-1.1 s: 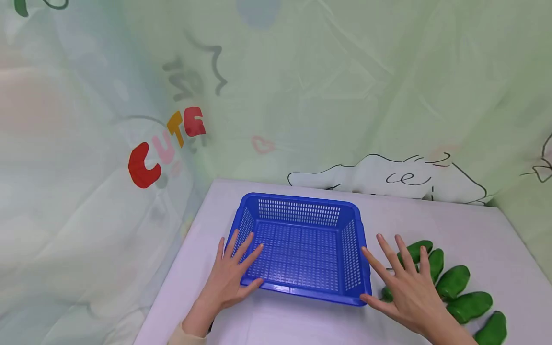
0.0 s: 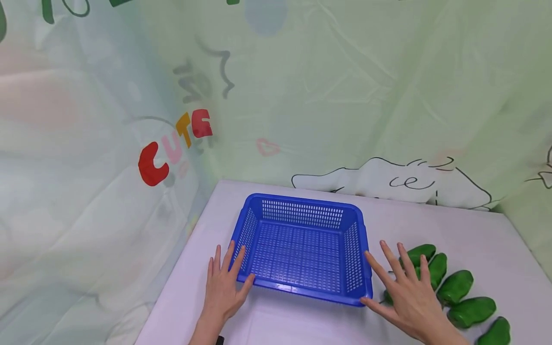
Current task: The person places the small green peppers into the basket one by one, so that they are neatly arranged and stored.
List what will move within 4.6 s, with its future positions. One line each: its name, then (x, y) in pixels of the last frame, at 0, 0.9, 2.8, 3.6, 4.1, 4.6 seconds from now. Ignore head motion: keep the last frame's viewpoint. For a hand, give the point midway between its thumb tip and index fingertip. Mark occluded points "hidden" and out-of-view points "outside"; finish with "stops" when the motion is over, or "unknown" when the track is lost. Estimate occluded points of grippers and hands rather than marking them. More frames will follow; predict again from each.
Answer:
small green pepper: (496, 334) hidden (497, 333) hidden hidden (386, 236)
right hand: (373, 275) (446, 273) (510, 332) unknown

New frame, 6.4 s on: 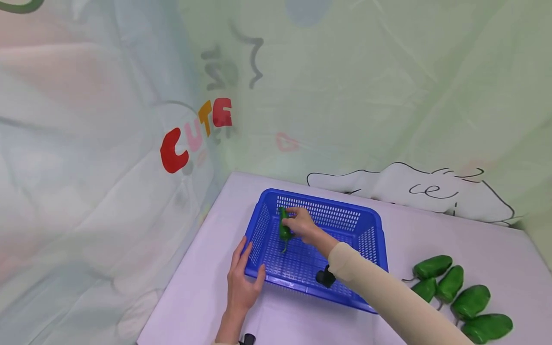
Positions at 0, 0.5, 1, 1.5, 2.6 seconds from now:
small green pepper: (285, 224) (274, 232) (269, 236) stops
right hand: (296, 215) (286, 224) (282, 228) (286, 223) (331, 212)

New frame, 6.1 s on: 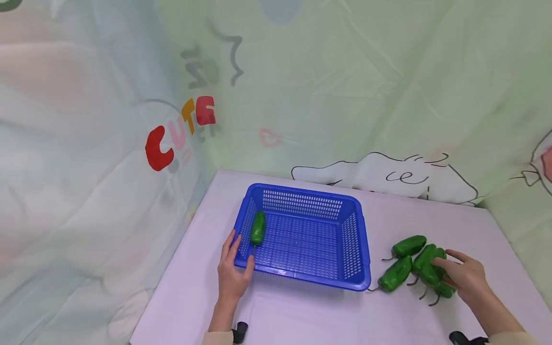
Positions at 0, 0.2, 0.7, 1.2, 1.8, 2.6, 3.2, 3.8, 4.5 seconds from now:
small green pepper: (434, 265) (417, 254) (374, 228) (326, 216) (285, 218) (270, 227) (270, 228) stops
right hand: (454, 255) (437, 241) (392, 216) (341, 206) (297, 209) (281, 216) (283, 218) (285, 219) (298, 207)

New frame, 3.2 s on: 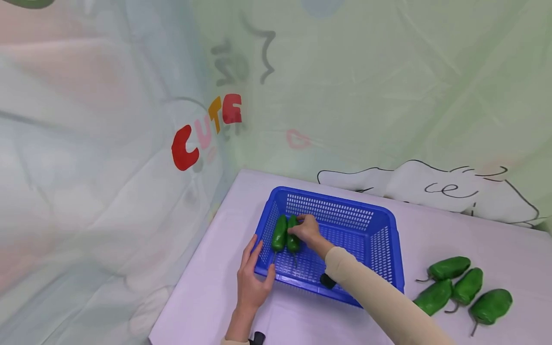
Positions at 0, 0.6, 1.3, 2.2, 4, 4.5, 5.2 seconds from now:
small green pepper: (491, 306) (491, 306) (491, 306) hidden (488, 307) (487, 306) (492, 276)
right hand: (306, 225) (308, 226) (324, 215) (416, 217) (506, 296) (506, 298) (514, 267)

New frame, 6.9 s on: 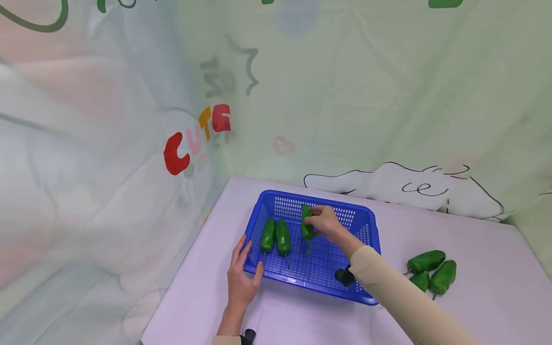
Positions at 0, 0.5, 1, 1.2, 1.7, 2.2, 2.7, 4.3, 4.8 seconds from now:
small green pepper: (308, 222) (294, 232) (293, 235) (294, 236) stops
right hand: (321, 214) (306, 224) (305, 229) (305, 230) (309, 227) (325, 210) (363, 203) unknown

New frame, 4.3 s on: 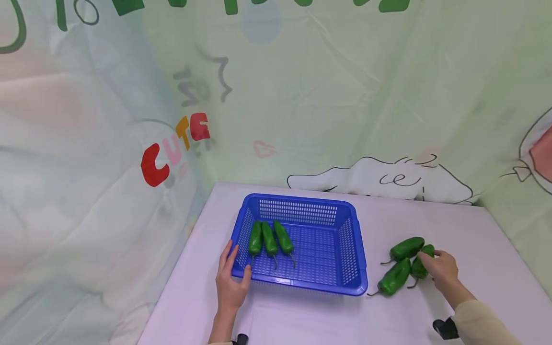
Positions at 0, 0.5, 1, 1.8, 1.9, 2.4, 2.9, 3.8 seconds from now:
small green pepper: hidden (421, 260) (402, 244) (371, 215) (360, 212) (317, 213) (300, 226) (293, 238)

